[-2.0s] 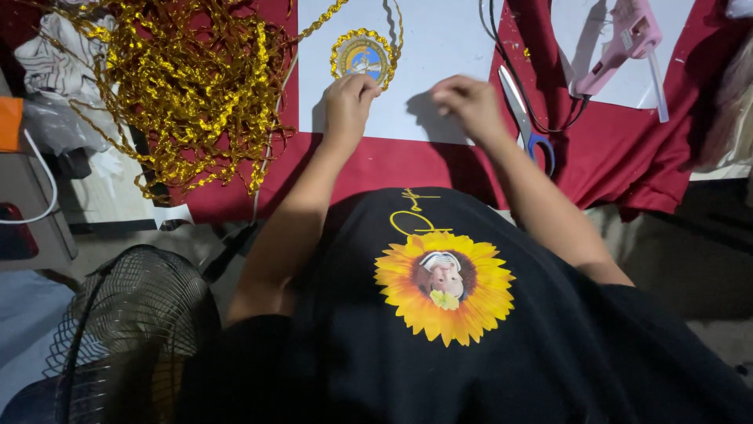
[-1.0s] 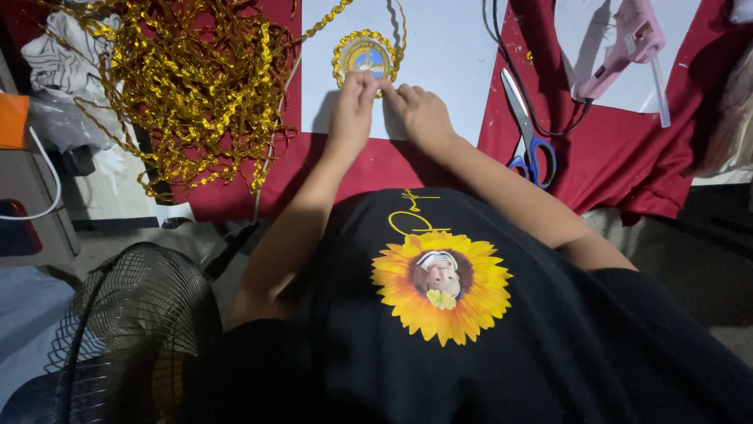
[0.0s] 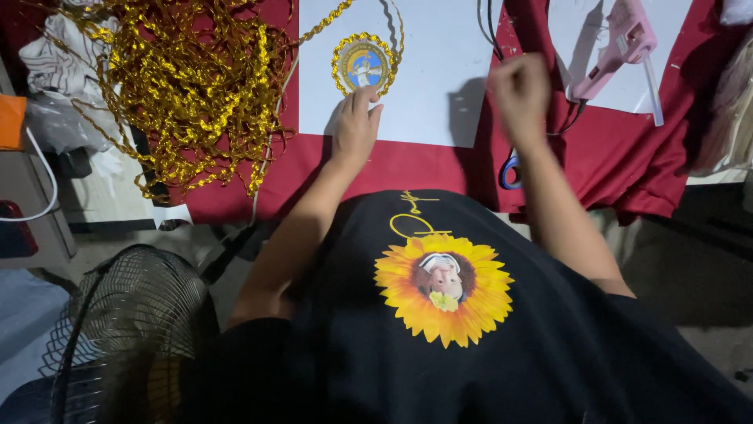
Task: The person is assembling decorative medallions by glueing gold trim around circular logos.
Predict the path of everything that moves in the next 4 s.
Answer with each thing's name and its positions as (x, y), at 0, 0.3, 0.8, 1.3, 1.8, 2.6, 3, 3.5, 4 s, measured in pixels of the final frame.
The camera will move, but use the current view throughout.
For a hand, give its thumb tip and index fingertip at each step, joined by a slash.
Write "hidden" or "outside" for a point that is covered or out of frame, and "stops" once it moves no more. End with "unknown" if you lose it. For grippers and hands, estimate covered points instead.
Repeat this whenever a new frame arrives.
gold-trimmed blue eagle medallion: (364, 66) (366, 67) (367, 66) (369, 65) (364, 60) (364, 60) (364, 60) (364, 60) (359, 50)
strand of gold trim: (331, 16) (331, 16) (331, 16) (331, 16) (331, 16) (331, 16) (331, 16) (331, 16) outside
left hand: (380, 107)/(373, 89) (379, 104)/(380, 88) (376, 107)/(380, 99) (381, 89)/(384, 82) (414, 86)/(413, 78) (415, 143)/(410, 140) (373, 107)/(368, 114) (325, 70)/(330, 69) (333, 64)/(315, 38)
right hand: (499, 71)/(504, 74) (406, 119)/(401, 110) (402, 123)/(400, 112) (423, 92)/(418, 90) (440, 108)/(436, 83) (438, 87)/(442, 97) (426, 62)/(427, 57) (427, 50)/(428, 68) (394, 46)/(397, 26)

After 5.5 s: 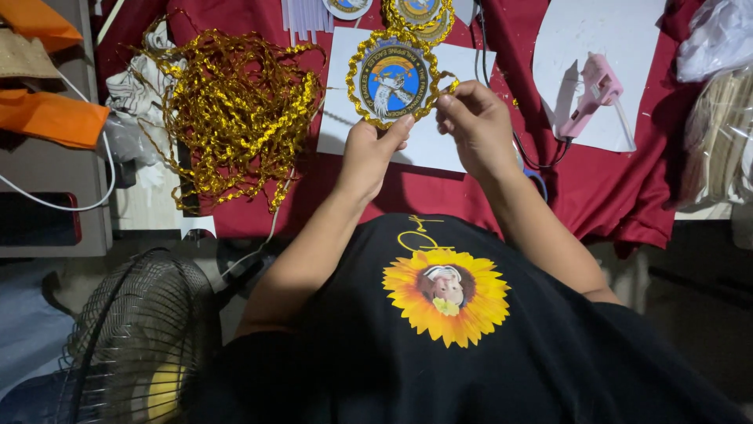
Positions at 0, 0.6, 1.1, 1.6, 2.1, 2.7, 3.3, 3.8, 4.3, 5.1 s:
gold-trimmed blue eagle medallion: (393, 80) (407, 79) (406, 87) (406, 115) (398, 114) (398, 120) (401, 120) (405, 131) (425, 125) (419, 116)
strand of gold trim: (445, 82) (457, 76) (462, 68) (445, 58) (433, 63) (433, 75) (431, 74) (441, 91) (348, 87) (419, 54)
left hand: (408, 120)/(411, 120) (421, 125)/(421, 119) (306, 92)/(323, 122) (395, 112)/(351, 61) (382, 114)/(361, 76) (385, 118)/(369, 83) (387, 117)/(372, 82) (392, 120)/(376, 77) (433, 153)/(424, 114) (398, 114)/(403, 100)
right hand: (445, 100)/(448, 99) (452, 93)/(459, 88) (458, 82)/(465, 76) (452, 81)/(456, 74) (442, 114)/(441, 109) (452, 104)/(443, 107) (445, 117)/(443, 120) (466, 72)/(454, 99) (420, 146)/(406, 116) (488, 147)/(486, 148)

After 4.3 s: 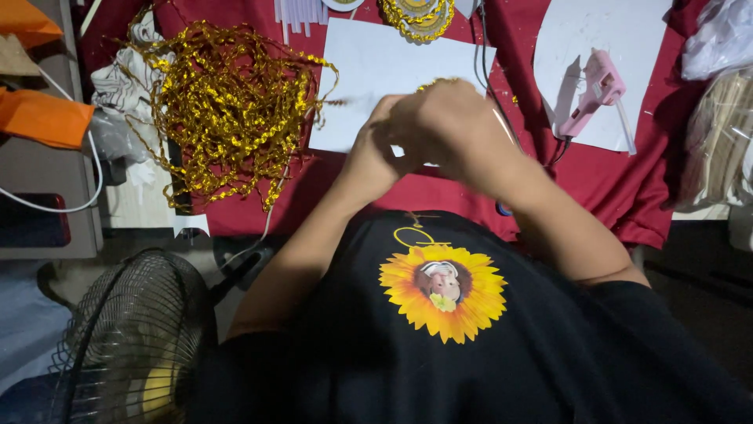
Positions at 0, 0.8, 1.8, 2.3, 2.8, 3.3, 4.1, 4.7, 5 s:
gold-trimmed blue eagle medallion: (424, 122) (412, 114) (436, 148) (425, 132) (385, 118) (431, 161) (452, 120) (458, 130) (458, 133)
blue-handled scissors: (508, 147) (508, 147) (508, 147) (508, 147) (508, 147) (508, 147) (508, 147) (509, 174) (508, 180)
strand of gold trim: (335, 102) (384, 66) (343, 113) (338, 114) (337, 75) (430, 57) (383, 119) (390, 117) (394, 109)
left hand: (432, 150)/(423, 108) (397, 108)/(401, 93) (435, 148)/(434, 126) (414, 124)/(422, 107) (370, 102)/(377, 90) (435, 148)/(440, 139) (415, 125)/(440, 100) (423, 122)/(450, 100) (422, 113)/(450, 94)
right hand: (418, 143)/(404, 113) (489, 141)/(486, 142) (421, 123)/(407, 106) (626, 33)/(608, 42) unknown

